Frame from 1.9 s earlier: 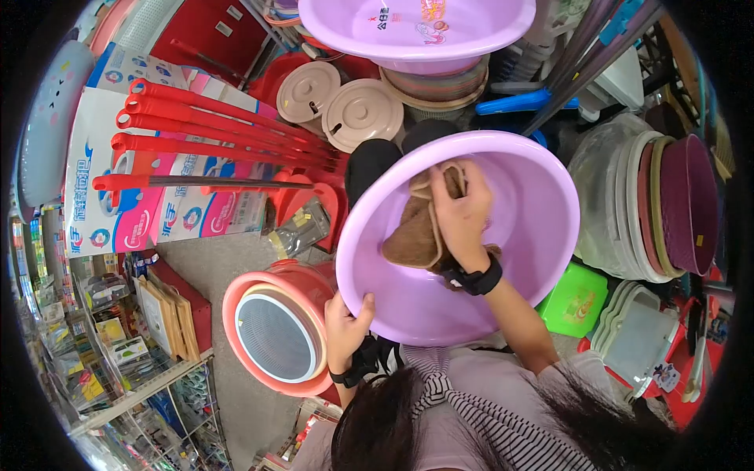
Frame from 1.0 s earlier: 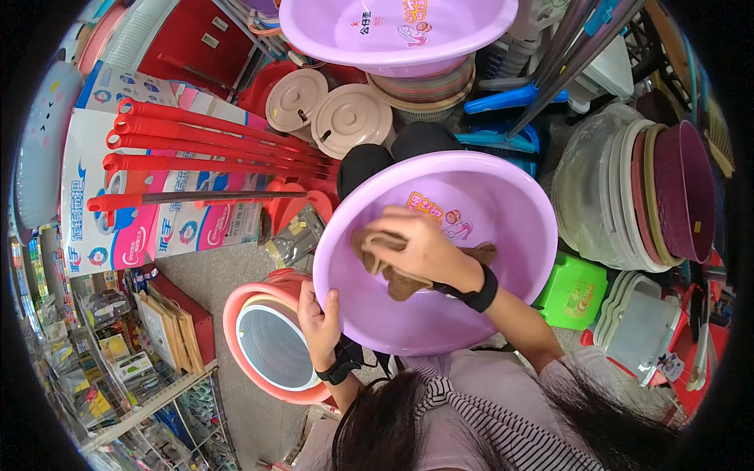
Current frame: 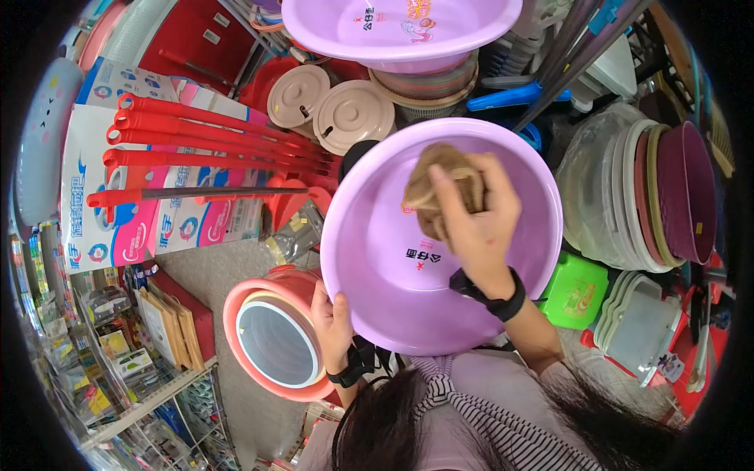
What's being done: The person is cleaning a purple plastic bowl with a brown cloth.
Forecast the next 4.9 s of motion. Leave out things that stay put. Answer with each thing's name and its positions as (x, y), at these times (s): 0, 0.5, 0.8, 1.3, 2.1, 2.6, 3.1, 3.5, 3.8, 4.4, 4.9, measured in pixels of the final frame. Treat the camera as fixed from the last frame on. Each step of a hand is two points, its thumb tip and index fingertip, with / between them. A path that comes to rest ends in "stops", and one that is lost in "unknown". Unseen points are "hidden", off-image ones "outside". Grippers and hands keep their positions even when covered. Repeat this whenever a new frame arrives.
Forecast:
brown cloth: (441, 191) (418, 213) (420, 222) (421, 220) (424, 211) (430, 204) (423, 208) (440, 201) (423, 201) (417, 207) (427, 181)
left hand: (337, 292)/(337, 271) (343, 289)/(343, 282) (343, 285)/(343, 279) (345, 283)/(346, 277) (345, 281)/(349, 280) (341, 289)/(345, 283) (346, 289)/(350, 286) (348, 292)/(351, 286) (345, 293)/(347, 282) (349, 290)/(348, 283) (376, 303)/(360, 295)
right hand: (450, 169)/(466, 160) (400, 180)/(406, 174) (372, 224)/(374, 211) (385, 213)/(394, 204) (390, 215)/(388, 195) (413, 184)/(418, 167) (412, 190)/(419, 173) (449, 168)/(460, 157) (432, 175)/(443, 164) (414, 193)/(416, 177) (426, 178)/(433, 147)

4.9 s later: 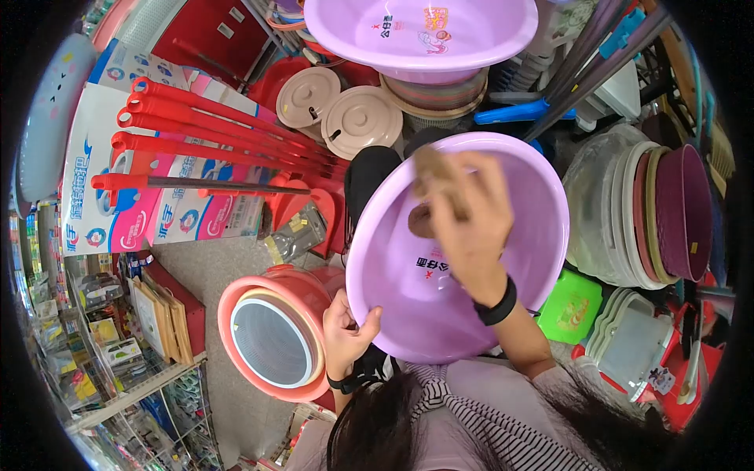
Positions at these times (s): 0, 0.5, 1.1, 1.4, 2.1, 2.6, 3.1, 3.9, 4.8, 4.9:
purple plastic basin: (457, 247) (438, 248) (414, 198) (375, 273) (297, 280) (299, 250) (289, 221) (359, 212) stops
brown cloth: (438, 188) (525, 220) (541, 293) (469, 377) (440, 372) (388, 297) (389, 335) (412, 257) (408, 284) (425, 252)
left hand: (378, 306)/(363, 297) (347, 289)/(338, 286) (295, 265)/(259, 251) (254, 321)/(251, 281) (283, 345)/(217, 307) (290, 324)/(237, 290) (270, 351)/(225, 307) (387, 323)/(349, 288) (375, 321)/(320, 292) (373, 321)/(319, 294)
right hand: (438, 186)/(447, 157) (552, 172)/(562, 159) (543, 321)/(562, 274) (468, 395)/(456, 372) (445, 382)/(424, 370) (388, 318)/(379, 290) (387, 336)/(381, 318) (392, 231)/(388, 183) (413, 276)/(399, 248) (429, 236)/(423, 207)

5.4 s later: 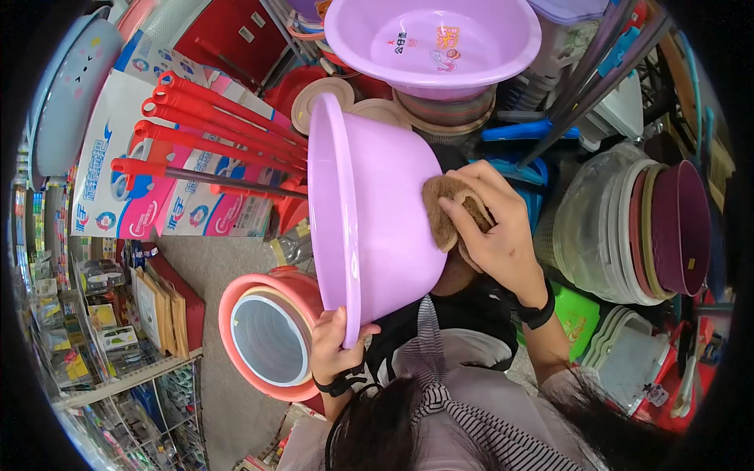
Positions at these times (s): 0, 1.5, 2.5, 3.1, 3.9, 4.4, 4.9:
purple plastic basin: (372, 218) (392, 215) (370, 227) (359, 247) (373, 256) (408, 230) (383, 251)
brown cloth: (455, 221) (384, 312) (431, 265) (404, 327) (405, 276) (425, 277) (404, 332)
left hand: (370, 319)/(336, 288) (381, 335)/(360, 312) (337, 322)/(313, 302) (298, 341)/(286, 306) (347, 356)/(329, 336) (359, 343)/(336, 325) (366, 339)/(340, 318)
right hand: (444, 211)/(441, 185) (391, 312)/(373, 296) (431, 273)/(431, 244) (408, 337)/(394, 313) (405, 276)/(399, 254) (439, 292)/(430, 259) (405, 352)/(386, 335)

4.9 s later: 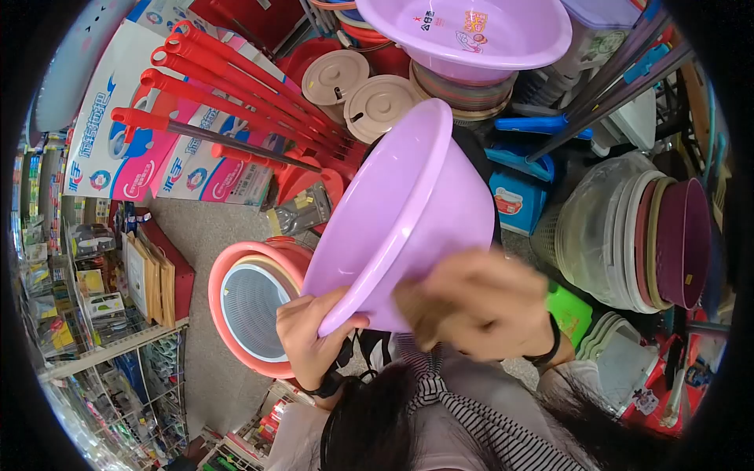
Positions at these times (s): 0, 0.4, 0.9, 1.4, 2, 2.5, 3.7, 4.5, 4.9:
purple plastic basin: (401, 221) (404, 211) (397, 214) (402, 199) (402, 148) (397, 153) (380, 180) (407, 191) (409, 180)
brown cloth: (422, 309) (380, 317) (458, 237) (498, 188) (414, 146) (423, 166) (406, 254) (439, 164) (391, 247)
left hand: (374, 315)/(349, 290) (378, 311)/(355, 289) (388, 309)/(373, 294) (386, 293)/(365, 275) (355, 257)/(359, 228) (315, 243)/(345, 225) (283, 269)/(298, 247) (358, 290)/(346, 271) (342, 273)/(332, 259)
right hand: (420, 331)/(404, 310) (402, 310)/(395, 286) (428, 271)/(436, 226) (488, 189)/(496, 149) (411, 174)/(394, 116) (424, 195)/(405, 149) (416, 279)/(400, 226) (454, 171)/(458, 129) (410, 284)/(387, 261)

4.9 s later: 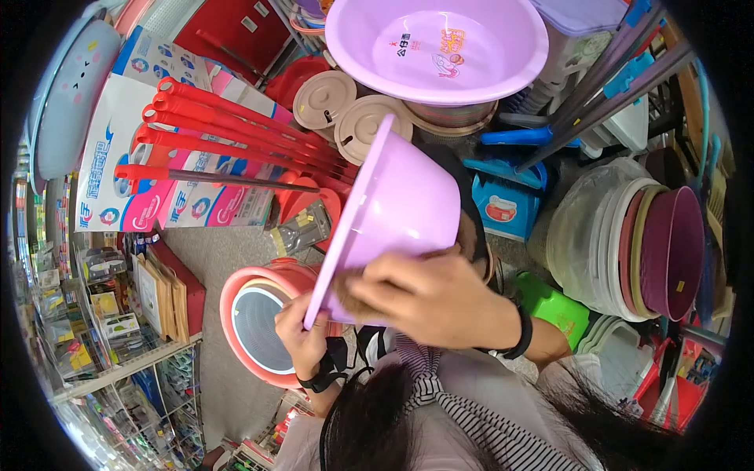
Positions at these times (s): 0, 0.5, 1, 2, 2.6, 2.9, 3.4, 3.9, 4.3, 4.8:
purple plastic basin: (386, 219) (375, 233) (369, 238) (334, 215) (380, 225) (376, 219) (375, 217) (376, 225) (355, 242) (375, 242)
brown cloth: (363, 292) (418, 184) (368, 188) (461, 226) (447, 190) (399, 265) (396, 202) (423, 212) (410, 282) (428, 241)
left hand: (331, 306)/(322, 293) (311, 309)/(309, 303) (312, 323)/(309, 320) (255, 315)/(270, 288) (312, 323)/(317, 302) (334, 302)/(319, 287) (335, 302)/(328, 292) (343, 308)/(331, 299) (315, 324)/(302, 303) (344, 335)/(320, 316)
right hand: (380, 321)/(359, 305) (418, 173)/(411, 158) (377, 208)/(361, 178) (451, 225)/(447, 184) (457, 203)/(459, 173) (410, 280)/(390, 253) (416, 210)/(413, 179) (425, 219)/(414, 196) (376, 326)/(347, 311) (425, 230)/(429, 203)

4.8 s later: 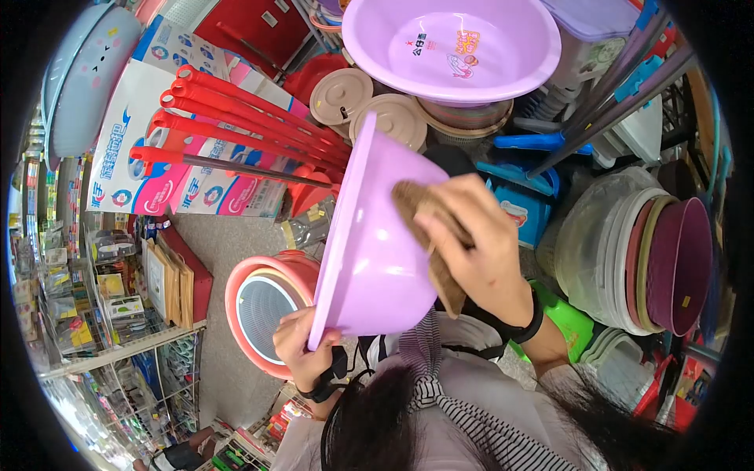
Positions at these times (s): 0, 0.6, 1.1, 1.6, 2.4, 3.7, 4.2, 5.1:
purple plastic basin: (379, 233) (402, 208) (379, 213) (375, 214) (376, 216) (367, 222) (396, 211) (398, 213)
brown cloth: (429, 231) (394, 281) (385, 276) (407, 243) (422, 245) (440, 221) (422, 258) (406, 232)
left hand: (342, 324)/(320, 303) (373, 310)/(342, 283) (351, 301)/(325, 286) (348, 303)/(324, 286) (341, 303)/(320, 278) (340, 312)/(319, 304) (362, 304)/(340, 299) (379, 312)/(364, 301)
right hand: (426, 220)/(432, 193) (407, 291)/(382, 264) (401, 293)/(381, 270) (417, 251)/(406, 220) (425, 259)/(422, 226) (439, 206)/(439, 178) (396, 291)/(375, 257) (417, 254)/(401, 221)

